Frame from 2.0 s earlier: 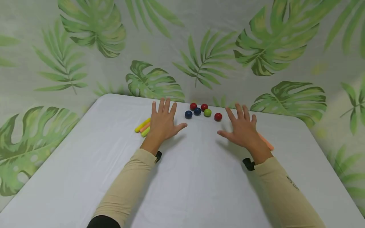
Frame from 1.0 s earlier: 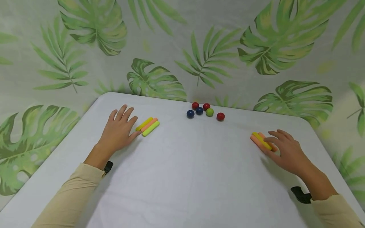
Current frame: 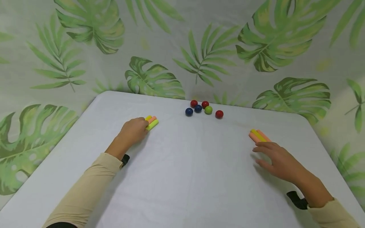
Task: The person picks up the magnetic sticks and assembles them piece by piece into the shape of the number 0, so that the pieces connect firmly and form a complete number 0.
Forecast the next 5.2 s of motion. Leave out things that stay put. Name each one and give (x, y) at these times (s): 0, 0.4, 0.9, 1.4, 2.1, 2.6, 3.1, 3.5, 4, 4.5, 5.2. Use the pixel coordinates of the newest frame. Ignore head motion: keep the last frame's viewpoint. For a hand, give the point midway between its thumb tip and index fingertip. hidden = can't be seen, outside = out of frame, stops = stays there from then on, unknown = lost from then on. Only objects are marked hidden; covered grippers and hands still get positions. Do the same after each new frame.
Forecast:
lime green magnetic stick: (152, 125) (157, 128) (162, 129) (177, 130) (198, 131) (206, 128) (208, 127) (209, 127) (207, 123) stops
red magnetic ball: (219, 114) (219, 114) (219, 114) (219, 114) (219, 114) (219, 114) (219, 114) (220, 115) (224, 118) (222, 120) (220, 122)
left hand: (151, 130) (156, 130) (163, 129) (176, 128) (196, 129) (204, 127) (206, 126) (207, 126) (205, 123) (204, 120) (205, 120)
right hand: (256, 157) (254, 157) (250, 157) (246, 154) (242, 151) (234, 129) (225, 114) (223, 115) (225, 118) (224, 119) (221, 122)

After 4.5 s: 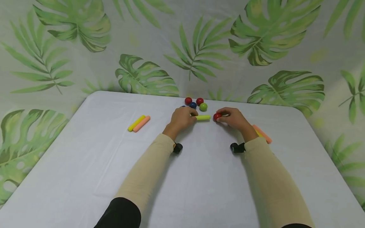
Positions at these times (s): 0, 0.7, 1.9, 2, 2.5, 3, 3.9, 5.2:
blue magnetic ball: (183, 107) (183, 107) (183, 107) (183, 107) (183, 107) (184, 111) (180, 114) (185, 114)
left hand: (199, 117) (200, 117) (178, 109) (176, 109) (184, 107) (185, 111) (184, 113) (189, 114)

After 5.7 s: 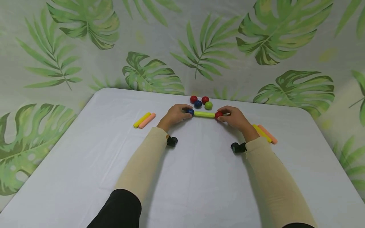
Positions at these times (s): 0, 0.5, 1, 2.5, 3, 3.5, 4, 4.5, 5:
peach magnetic stick: (147, 120) (147, 120) (147, 120) (151, 127) (154, 131) (157, 133) (178, 120) (185, 120) (185, 119)
left hand: (194, 112) (194, 112) (193, 113) (157, 121) (160, 124) (164, 125) (181, 114) (188, 114) (188, 114)

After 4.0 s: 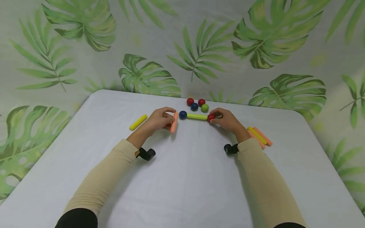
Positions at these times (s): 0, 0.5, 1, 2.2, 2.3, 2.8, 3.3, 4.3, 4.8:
peach magnetic stick: (175, 122) (182, 122) (181, 121) (181, 127) stops
left hand: (178, 116) (184, 116) (184, 116) (178, 119) (178, 119) (181, 113) (185, 114) stops

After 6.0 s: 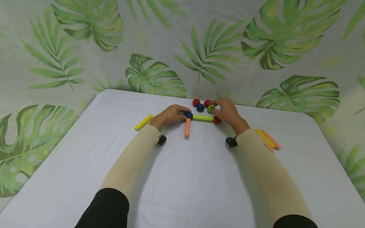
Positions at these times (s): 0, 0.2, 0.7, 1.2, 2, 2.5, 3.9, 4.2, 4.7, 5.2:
blue magnetic ball: (200, 108) (200, 108) (201, 109) (200, 111) (208, 124) (199, 139) (188, 138) stops
left hand: (191, 115) (191, 115) (191, 115) (191, 115) (193, 114) (193, 113) (194, 113) (194, 113) (192, 112) (172, 112)
right hand: (213, 108) (208, 107) (203, 108) (202, 110) (207, 125) (201, 140) (191, 139) stops

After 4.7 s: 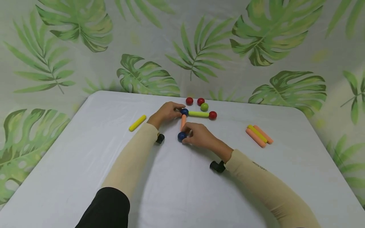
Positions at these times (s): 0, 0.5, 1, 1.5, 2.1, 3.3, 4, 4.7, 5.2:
yellow magnetic stick: (137, 123) (137, 123) (137, 123) (138, 123) (140, 124) (169, 144) (178, 148) stops
left hand: (185, 111) (165, 111) (146, 118) (142, 118) (147, 120) (176, 135) (181, 140) stops

